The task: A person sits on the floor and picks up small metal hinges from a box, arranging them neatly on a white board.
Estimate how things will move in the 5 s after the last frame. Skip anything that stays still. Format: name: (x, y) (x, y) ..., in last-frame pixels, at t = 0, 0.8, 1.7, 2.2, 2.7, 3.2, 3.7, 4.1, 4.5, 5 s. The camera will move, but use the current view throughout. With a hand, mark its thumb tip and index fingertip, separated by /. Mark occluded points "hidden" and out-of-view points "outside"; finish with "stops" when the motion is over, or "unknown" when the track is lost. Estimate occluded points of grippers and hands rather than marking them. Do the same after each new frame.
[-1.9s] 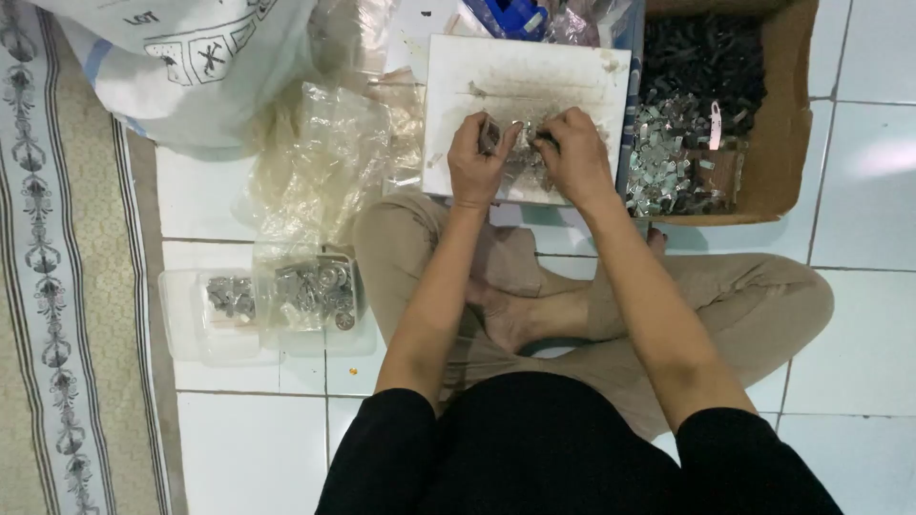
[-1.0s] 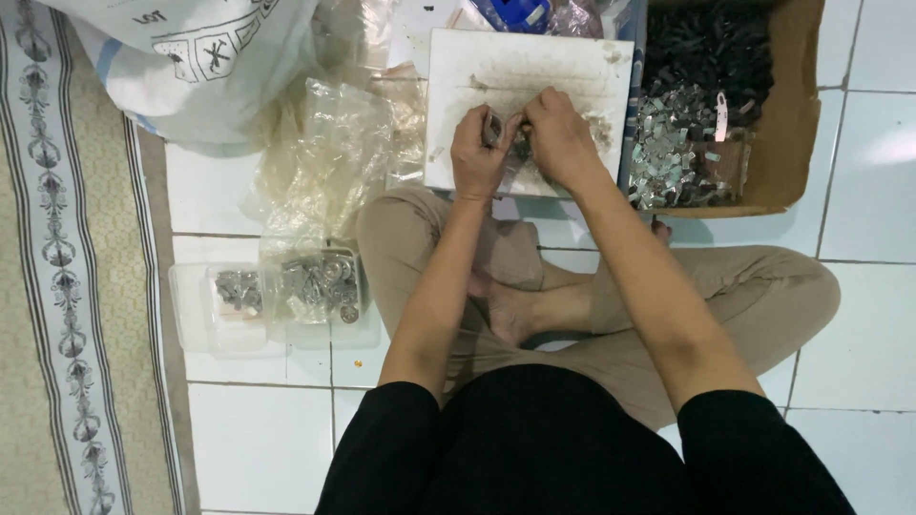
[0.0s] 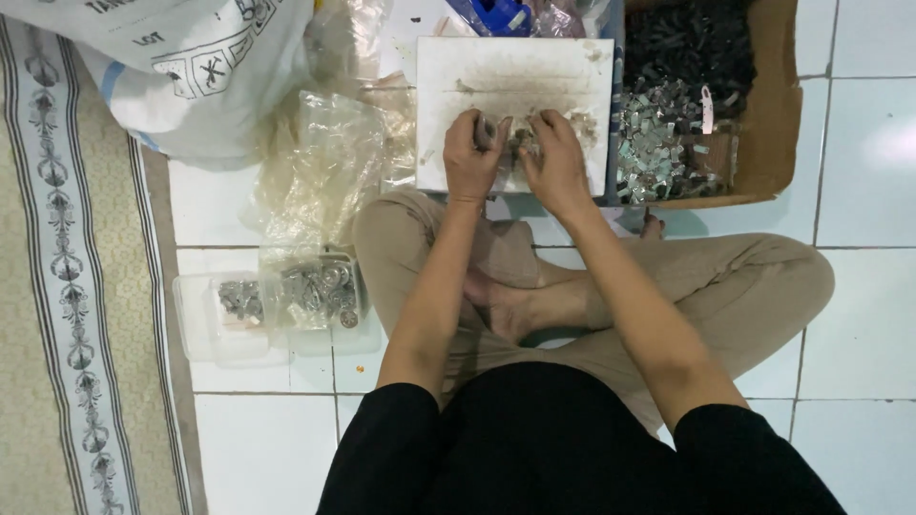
small clear plastic bag of metal hinges: (511, 142) (528, 149) (523, 151) (534, 161) (537, 155) (541, 152) (538, 150) (533, 146) (539, 147) (544, 145)
left hand: (507, 122)/(484, 120) (510, 138)/(518, 123) (497, 144)/(502, 137) (522, 149)/(523, 133) (518, 146)/(519, 147) (531, 155)/(524, 150) (525, 153)/(525, 152) (515, 147)/(515, 146) (517, 143)/(516, 139) (520, 143)/(520, 135)
right hand: (523, 143)/(530, 120) (539, 136)/(538, 132) (537, 172)/(539, 132) (541, 165)/(538, 149) (547, 146)/(545, 141) (557, 135)/(555, 139) (554, 137)/(560, 132) (554, 136)/(559, 131) (562, 141)/(567, 127) (556, 161)/(560, 143)

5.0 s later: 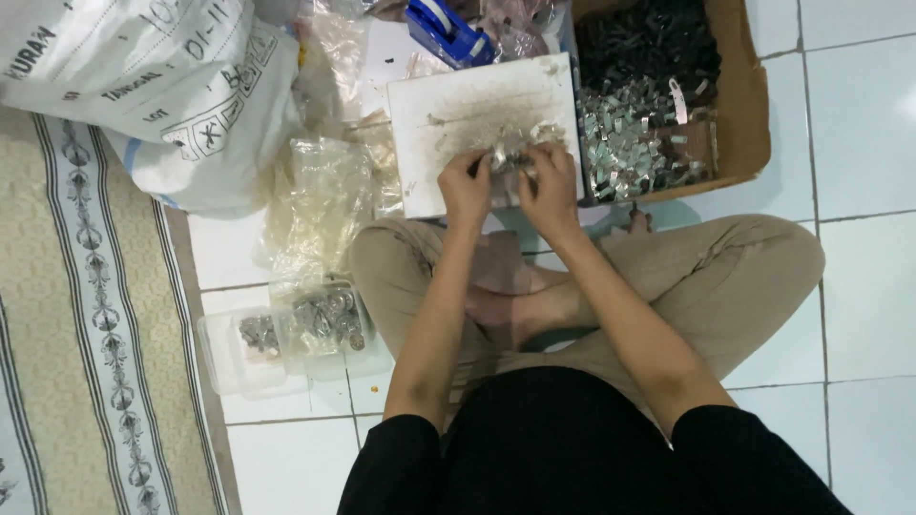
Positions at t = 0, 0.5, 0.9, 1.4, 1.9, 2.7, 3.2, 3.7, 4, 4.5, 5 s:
small clear plastic bag of metal hinges: (508, 154) (497, 159) (494, 158) (493, 156) (516, 159) (276, 309) (267, 334) (250, 415) (255, 389) (263, 348) (263, 348)
left hand: (484, 156)/(485, 149) (478, 154)/(475, 151) (471, 152)/(472, 147) (469, 151)/(470, 146) (481, 163)/(482, 157) (236, 356)/(234, 347) (271, 360)/(271, 356) (260, 390)/(241, 405) (271, 350)/(223, 366) (616, 173)/(640, 160) (616, 177)/(625, 148)
right hand: (522, 168)/(522, 151) (499, 197)/(495, 149) (496, 192)/(491, 147) (493, 180)/(492, 137) (531, 139)/(534, 144) (265, 308)/(262, 296) (261, 315)/(254, 307) (406, 236)/(398, 229) (579, 201)/(579, 175) (671, 183)/(659, 150) (658, 153)/(647, 146)

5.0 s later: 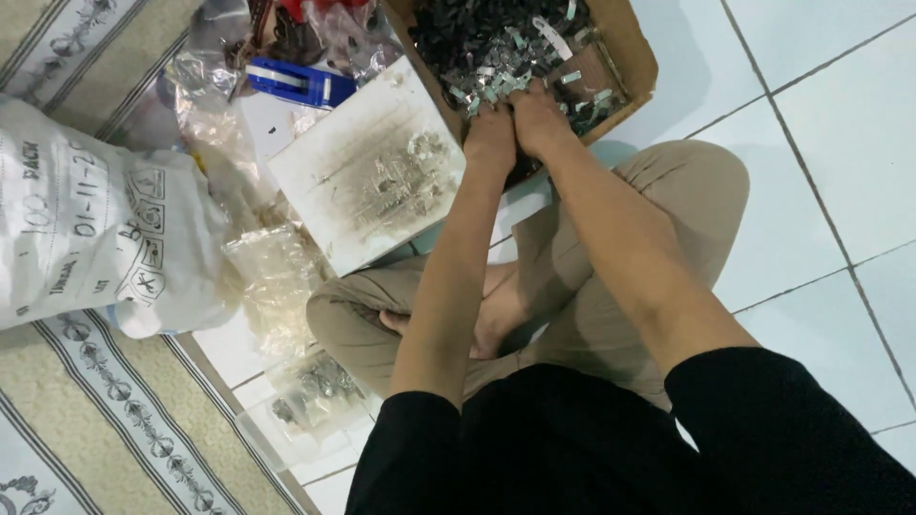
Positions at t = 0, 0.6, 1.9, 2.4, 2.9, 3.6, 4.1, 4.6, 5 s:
handful of small silver hinges: hidden hidden (504, 119) (495, 118) (488, 122) (478, 133) (384, 176) (352, 192) (345, 190)
left hand: (507, 140)/(503, 107) (506, 133)/(507, 113) (483, 140)/(490, 116) (479, 120)/(492, 107) (483, 122)/(489, 112) (467, 141)/(474, 123) (369, 190)/(372, 172) (330, 214)/(319, 182) (322, 211)/(321, 187)
right hand: (516, 109)/(510, 103) (534, 118)/(518, 118) (537, 131)/(514, 117) (501, 107)/(490, 101) (482, 120)/(478, 116) (482, 129)/(470, 120) (385, 177)/(370, 170) (361, 176)/(338, 168) (416, 124)/(403, 105)

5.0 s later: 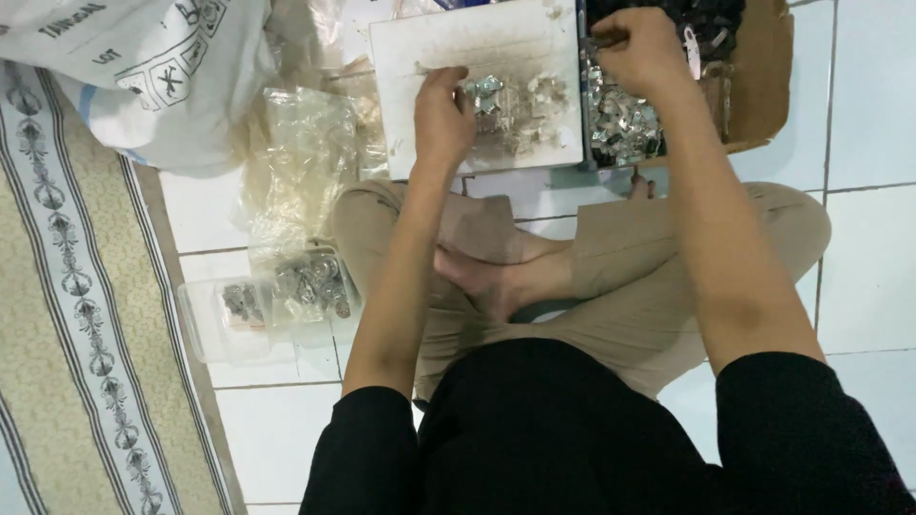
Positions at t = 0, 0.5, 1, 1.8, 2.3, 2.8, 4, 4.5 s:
left hand: (457, 94)/(467, 69) (622, 90)/(632, 86) (622, 83)/(612, 69) (596, 124)/(602, 84) (600, 118)/(619, 111) (612, 112)/(631, 108) (590, 128)/(599, 112) (638, 84)/(646, 87)
right hand: (599, 54)/(594, 31) (640, 102)/(634, 86) (642, 109)/(624, 97) (675, 99)/(663, 92) (672, 81)/(677, 86) (698, 60)/(699, 69) (652, 90)/(645, 86) (662, 107)/(647, 80)

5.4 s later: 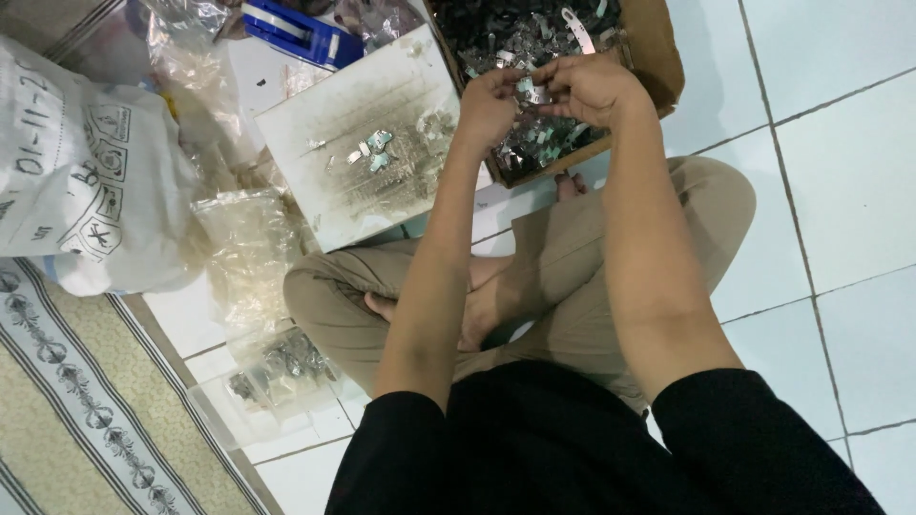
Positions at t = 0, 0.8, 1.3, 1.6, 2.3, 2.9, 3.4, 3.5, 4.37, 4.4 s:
handful of small silver hinges: (530, 92) (461, 113) (395, 134) (392, 126) (395, 135) stops
left hand: (511, 114)/(524, 77) (438, 130)/(445, 109) (359, 161)/(366, 131) (354, 162)/(360, 131) (343, 177)/(340, 152) (360, 176)/(361, 143) (516, 87)/(523, 85) (515, 93)/(520, 86) (529, 87)/(516, 94) (525, 89)/(515, 96)
right hand: (546, 84)/(532, 80) (452, 120)/(448, 117) (389, 146)/(376, 135) (391, 138)/(386, 127) (392, 129)/(388, 107) (443, 94)/(429, 80) (529, 147)/(531, 97) (530, 145)/(525, 102) (536, 141)/(530, 125) (538, 145)/(530, 129)

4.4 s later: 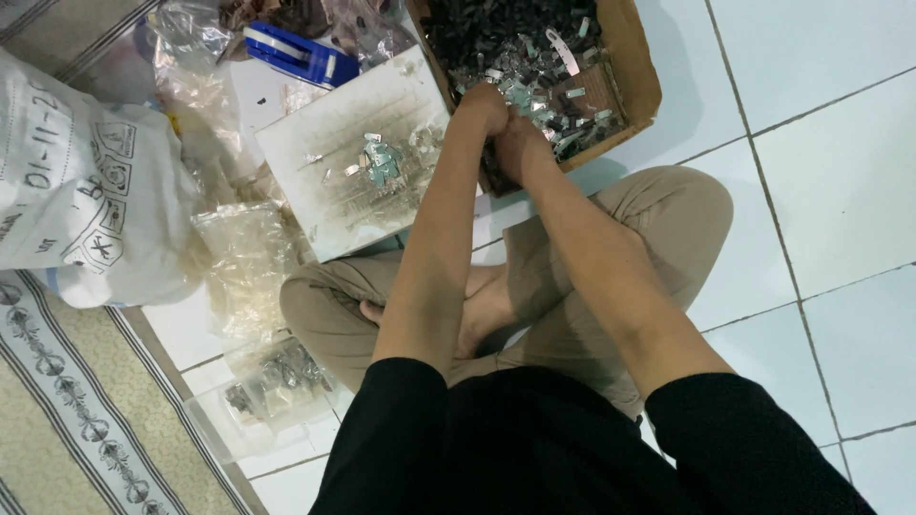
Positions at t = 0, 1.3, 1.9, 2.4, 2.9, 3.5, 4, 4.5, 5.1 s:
handful of small silver hinges: hidden (528, 116) (536, 108) (536, 112) (473, 141) (395, 151) (379, 138) stops
left hand: (504, 116)/(495, 123) (518, 136)/(527, 95) (527, 129)/(529, 114) (512, 107)/(519, 87) (407, 164)/(421, 140) (338, 183)/(349, 146) (479, 151)/(502, 131) (499, 109)/(506, 106) (499, 111)/(513, 107)
right hand: (518, 167)/(510, 153) (520, 116)/(524, 105) (541, 117)/(546, 104) (540, 76)/(523, 102) (467, 114)/(444, 144) (372, 152)/(387, 143) (551, 114)/(542, 107) (524, 118)/(512, 104) (518, 89)/(526, 62)

